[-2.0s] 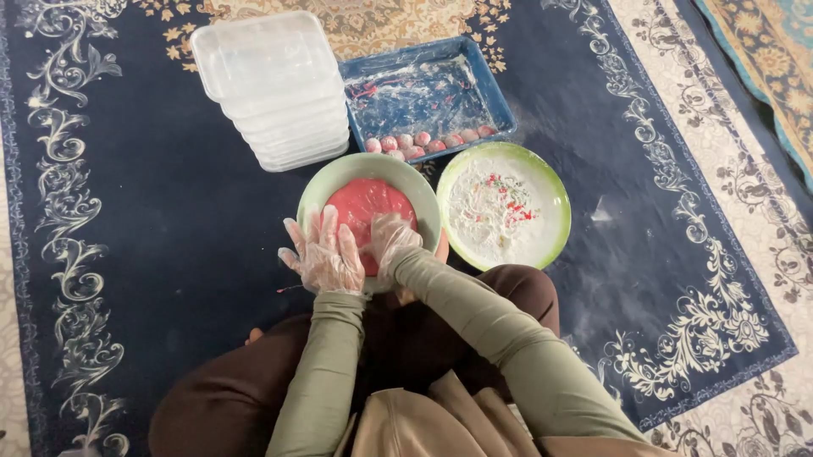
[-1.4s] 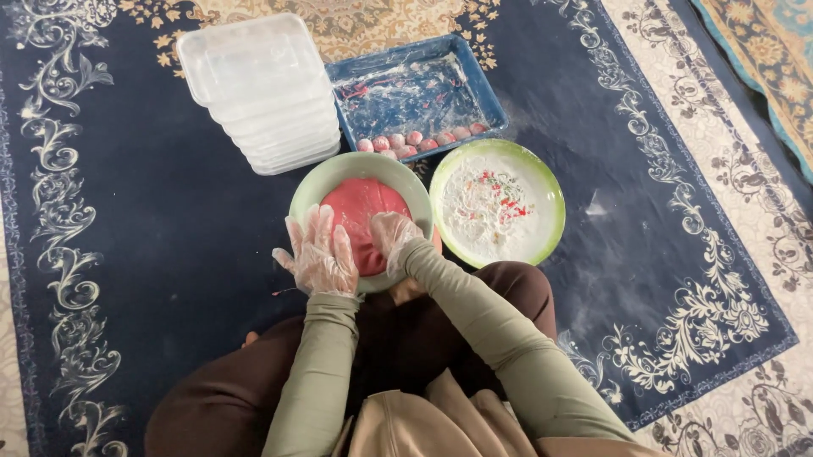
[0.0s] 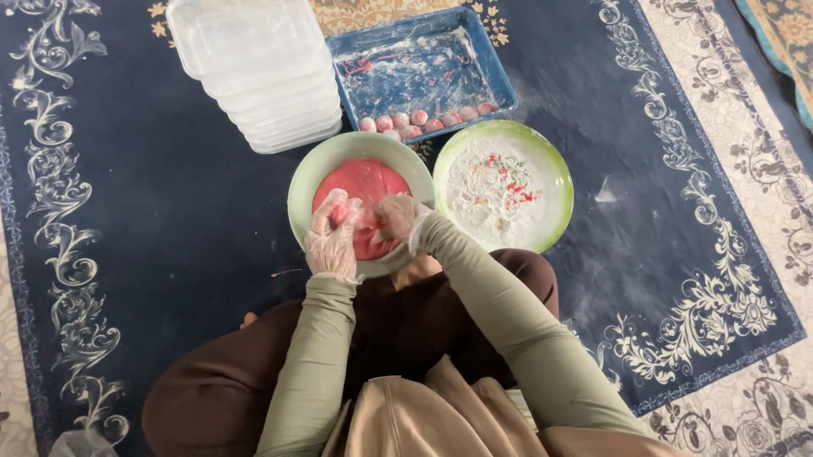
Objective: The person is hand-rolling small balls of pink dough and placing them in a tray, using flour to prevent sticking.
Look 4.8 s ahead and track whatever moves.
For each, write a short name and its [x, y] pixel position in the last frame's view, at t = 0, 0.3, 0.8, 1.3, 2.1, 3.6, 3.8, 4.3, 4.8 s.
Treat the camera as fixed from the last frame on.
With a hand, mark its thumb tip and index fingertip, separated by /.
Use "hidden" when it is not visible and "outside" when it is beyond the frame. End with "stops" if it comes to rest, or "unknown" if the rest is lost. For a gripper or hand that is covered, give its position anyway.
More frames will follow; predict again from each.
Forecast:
small piece of pink dough: [339, 213] [361, 206] [343, 210] [336, 206] [347, 214] [346, 211] [349, 214] [360, 205] [351, 206]
left hand: [357, 207]/[340, 191] [375, 215]/[358, 198] [350, 206]/[344, 190] [317, 205]/[320, 186] [378, 203]/[340, 183] [355, 221]/[345, 196] [351, 206]/[337, 181] [349, 213]/[327, 180] [327, 224]/[317, 186]
right hand: [384, 228]/[371, 217] [369, 202]/[356, 198] [359, 224]/[355, 192] [374, 220]/[371, 209] [356, 199]/[357, 196] [353, 213]/[353, 203] [344, 212]/[350, 194] [373, 190]/[376, 188] [357, 191]/[361, 193]

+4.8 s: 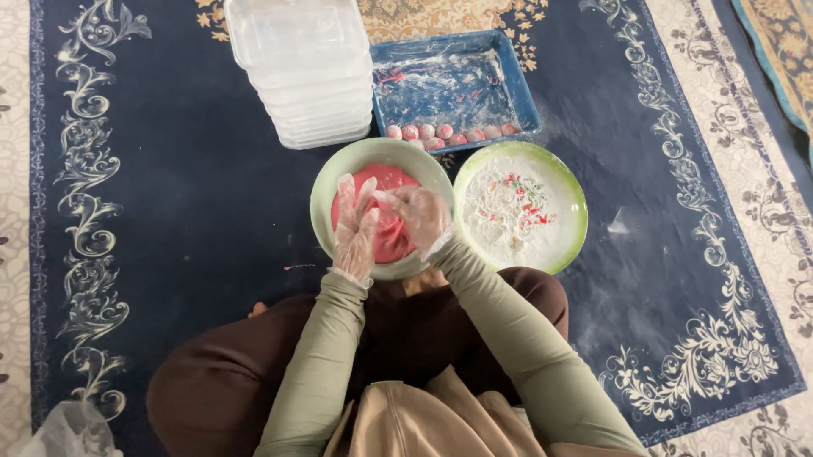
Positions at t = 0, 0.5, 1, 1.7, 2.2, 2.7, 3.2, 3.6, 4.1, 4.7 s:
small piece of pink dough: [372, 206] [366, 213] [383, 206] [358, 211] [376, 208] [393, 201] [370, 204] [370, 206] [396, 198] [356, 206]
left hand: [348, 220]/[342, 183] [374, 219]/[343, 180] [367, 220]/[337, 183] [367, 212]/[321, 187] [382, 208]/[349, 184] [364, 215]/[347, 185] [366, 214]/[333, 186] [375, 212]/[352, 186] [373, 213]/[366, 193] [360, 210]/[339, 194]
right hand: [380, 192]/[382, 195] [360, 209]/[367, 192] [398, 183]/[410, 183] [375, 246]/[368, 204] [370, 208]/[383, 193] [421, 171]/[425, 172] [378, 196]/[381, 195] [372, 201]/[379, 195] [415, 173]/[427, 170] [365, 199]/[359, 204]

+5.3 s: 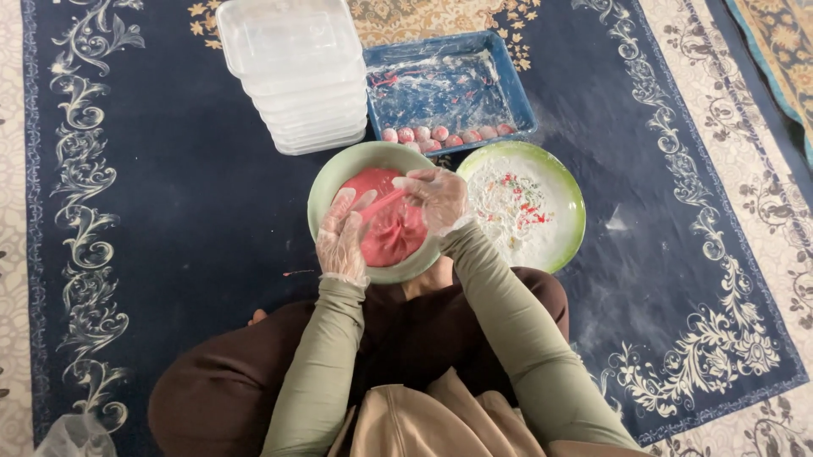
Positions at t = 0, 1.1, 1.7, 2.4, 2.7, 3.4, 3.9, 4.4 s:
small piece of pink dough: [382, 203] [365, 209] [383, 199] [361, 213] [372, 207] [348, 211] stops
left hand: [358, 212]/[351, 190] [373, 206]/[349, 185] [351, 214]/[344, 184] [370, 213]/[348, 178] [376, 205]/[369, 188] [361, 210]/[336, 184] [352, 222]/[330, 188] [349, 208]/[323, 183]
right hand: [397, 181]/[409, 178] [366, 203]/[375, 194] [411, 171]/[416, 169] [366, 212]/[363, 196] [380, 200]/[384, 191] [359, 228]/[351, 212] [355, 224]/[360, 211] [374, 210]/[368, 192]

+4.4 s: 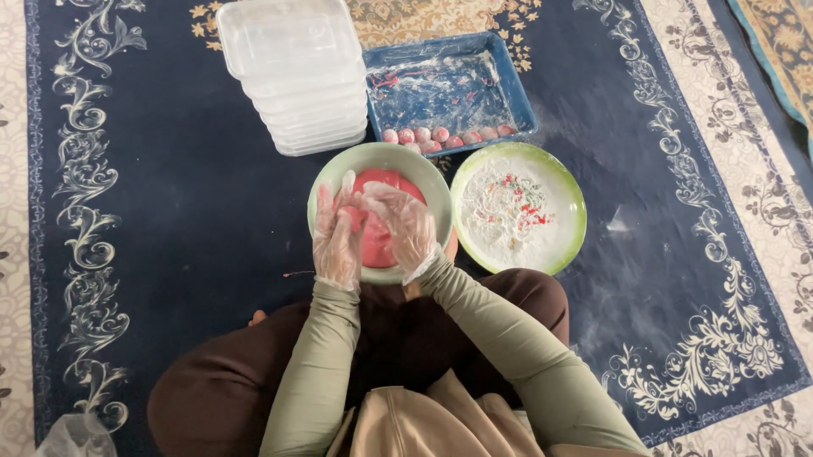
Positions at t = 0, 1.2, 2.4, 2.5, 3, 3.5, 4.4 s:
small piece of pink dough: [352, 216] [358, 215] [374, 212] [373, 219] [370, 209] [363, 208] [363, 208]
left hand: [347, 211]/[321, 186] [370, 217]/[372, 221] [375, 216]/[374, 235] [369, 211]/[374, 227] [355, 207]/[366, 215] [376, 210]/[365, 203] [370, 211]/[361, 204]
right hand: [372, 212]/[366, 195] [366, 213]/[367, 212] [392, 215]/[375, 189] [363, 213]/[366, 200] [390, 176]/[386, 190] [380, 201]/[381, 190] [381, 190]/[376, 184]

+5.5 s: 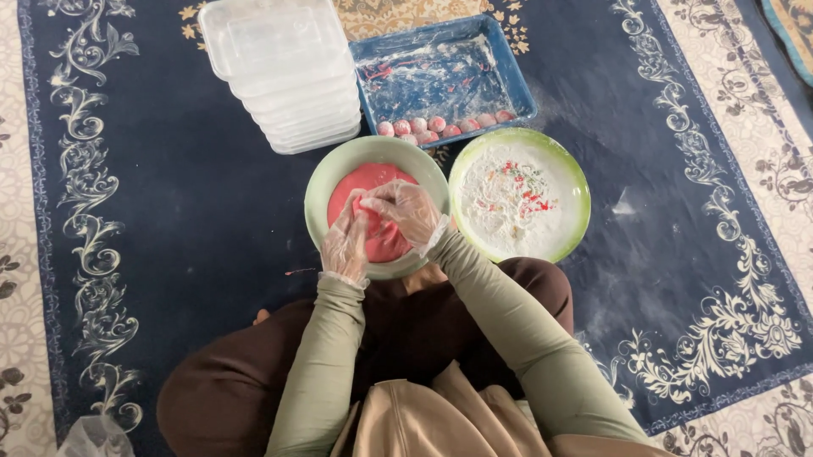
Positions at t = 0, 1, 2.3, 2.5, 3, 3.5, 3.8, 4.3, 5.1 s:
small piece of pink dough: [363, 207] [362, 210] [368, 208] [369, 206] [368, 217] [365, 218] [378, 198] [369, 212] [373, 215]
left hand: [370, 214]/[359, 195] [351, 212]/[355, 203] [340, 205]/[344, 193] [366, 209]/[363, 201] [365, 209]/[367, 211] [349, 207]/[353, 210] [384, 217]/[364, 197] [362, 216]/[362, 210] [382, 211]/[369, 209]
right hand: [366, 205]/[365, 201] [364, 220]/[367, 206] [357, 222]/[364, 201] [358, 224]/[371, 202] [363, 210]/[363, 203] [370, 207]/[369, 203] [383, 178]/[391, 189] [366, 199]/[371, 201] [375, 190]/[377, 206]

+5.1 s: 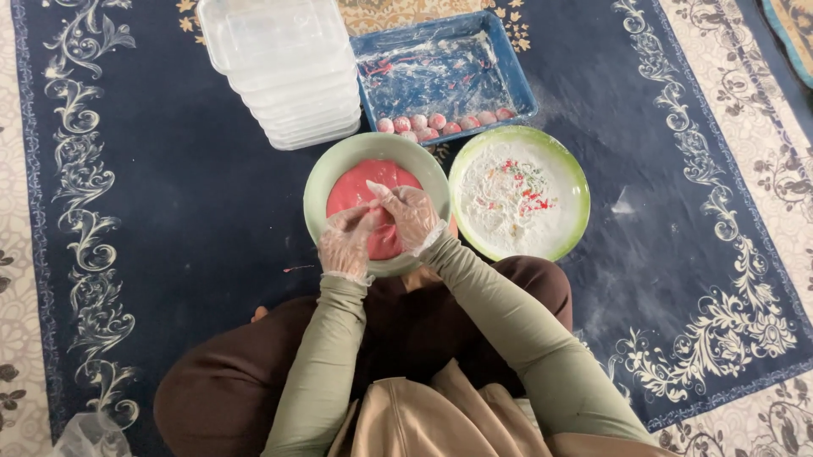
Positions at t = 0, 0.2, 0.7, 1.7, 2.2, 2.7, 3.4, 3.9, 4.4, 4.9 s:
small piece of pink dough: [375, 212] [356, 213] [372, 223] hidden hidden hidden hidden hidden hidden hidden
left hand: [384, 209]/[370, 206] [342, 205]/[347, 205] [366, 212]/[369, 212] [373, 215]/[380, 201] [383, 220]/[381, 180] [362, 232]/[368, 185] [354, 225]/[362, 172] [365, 227]/[371, 189] [315, 230]/[339, 184] [334, 222]/[323, 188]
right hand: [376, 187]/[378, 203] [355, 213]/[360, 197] [363, 209]/[366, 199] [359, 200]/[369, 168] [363, 219]/[373, 161] [358, 235]/[355, 168] [383, 204]/[375, 153] [378, 236]/[377, 179] [356, 264]/[350, 184] [364, 251]/[345, 222]

